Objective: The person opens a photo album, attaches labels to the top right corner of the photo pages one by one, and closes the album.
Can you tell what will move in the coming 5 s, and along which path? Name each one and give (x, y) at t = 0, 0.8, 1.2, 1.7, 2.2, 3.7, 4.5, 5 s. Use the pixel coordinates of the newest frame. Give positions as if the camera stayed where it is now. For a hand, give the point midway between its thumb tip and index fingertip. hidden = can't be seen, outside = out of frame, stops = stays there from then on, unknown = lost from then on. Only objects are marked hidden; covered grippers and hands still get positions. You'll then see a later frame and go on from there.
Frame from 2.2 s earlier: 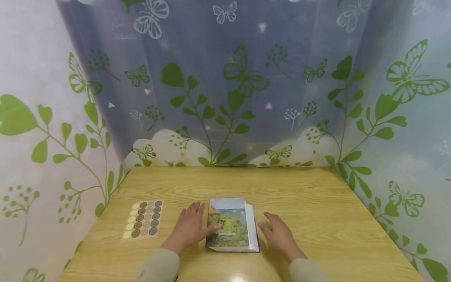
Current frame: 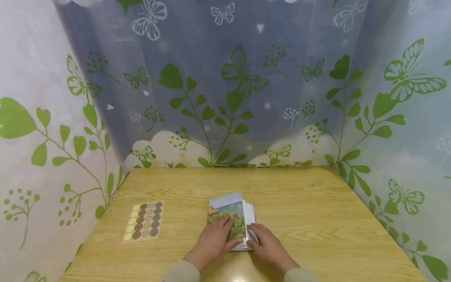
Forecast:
photo album: (230, 222) (231, 222) (225, 223) (213, 221) stops
left hand: (238, 224) (225, 213) (198, 209) (177, 215) (175, 232) (230, 227) (232, 228) (230, 224)

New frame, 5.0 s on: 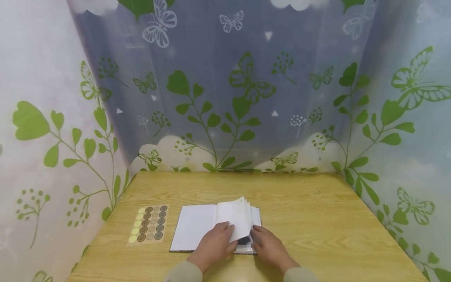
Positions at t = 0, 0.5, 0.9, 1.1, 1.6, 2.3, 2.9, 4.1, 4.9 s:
photo album: (216, 226) (217, 227) (217, 229) (217, 228) (218, 228) (220, 230) (227, 234) stops
left hand: (235, 229) (227, 222) (209, 215) (197, 215) (186, 227) (207, 232) (212, 239) (189, 229) (146, 222)
right hand: (251, 231) (250, 233) (250, 233) (250, 234) (249, 234) (241, 233) (249, 238) (250, 238) (257, 222)

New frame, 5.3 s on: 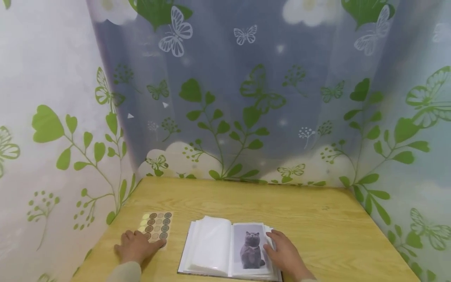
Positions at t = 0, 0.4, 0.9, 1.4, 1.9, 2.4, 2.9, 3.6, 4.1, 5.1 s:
sheet of round stickers: (156, 228) (162, 224) (170, 218) (193, 203) (221, 205) (237, 212) (243, 217) (236, 234) (244, 235) (238, 222)
left hand: (156, 232) (159, 230) (166, 222) (188, 209) (213, 209) (228, 215) (234, 217) (220, 203) (225, 216) (230, 222)
right hand: (264, 235) (262, 234) (261, 233) (259, 229) (255, 220) (247, 213) (249, 219) (247, 230) (255, 217) (237, 221)

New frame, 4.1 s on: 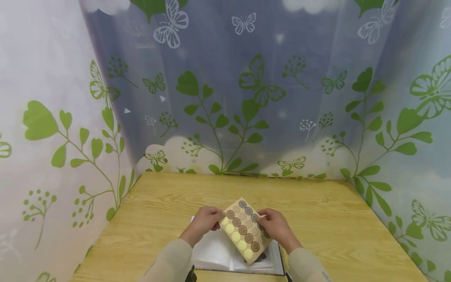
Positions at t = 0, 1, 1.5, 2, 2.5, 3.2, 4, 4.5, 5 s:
sheet of round stickers: (245, 230) (238, 217) (239, 215) (240, 215) (241, 215) (242, 216) (244, 217) (224, 210) (195, 205)
round brown sticker: hidden (234, 215) (235, 216) (236, 216) (237, 218) (239, 219) (252, 213) (261, 217) (265, 218)
left hand: (226, 211) (230, 217) (233, 218) (236, 218) (236, 220) (237, 221) (229, 219) (209, 209) (180, 208)
right hand: (256, 212) (237, 216) (235, 216) (237, 216) (238, 216) (238, 216) (250, 210) (259, 213) (263, 214)

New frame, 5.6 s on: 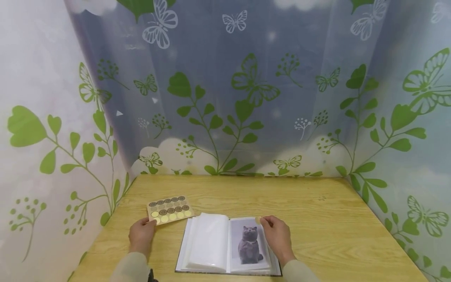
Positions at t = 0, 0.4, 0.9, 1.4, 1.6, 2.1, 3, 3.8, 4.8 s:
left hand: (155, 216) (165, 211) (200, 207) (233, 226) (238, 237) (242, 248) stops
right hand: (259, 215) (262, 215) (263, 215) (265, 215) (265, 215) (266, 211) (255, 214) (250, 224) (247, 223)

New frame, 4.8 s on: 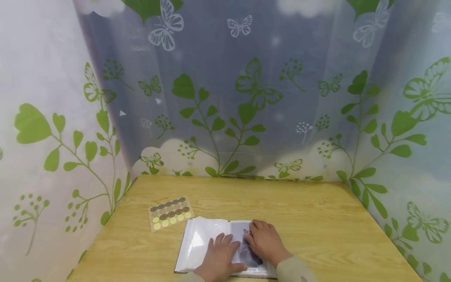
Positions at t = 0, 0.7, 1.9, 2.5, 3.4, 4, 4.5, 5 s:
left hand: (242, 250) (242, 250) (242, 250) (244, 244) (253, 252) (253, 251) (251, 251) (248, 245)
right hand: (247, 225) (252, 227) (254, 221) (270, 221) (267, 232) (265, 237) (264, 240) (263, 242)

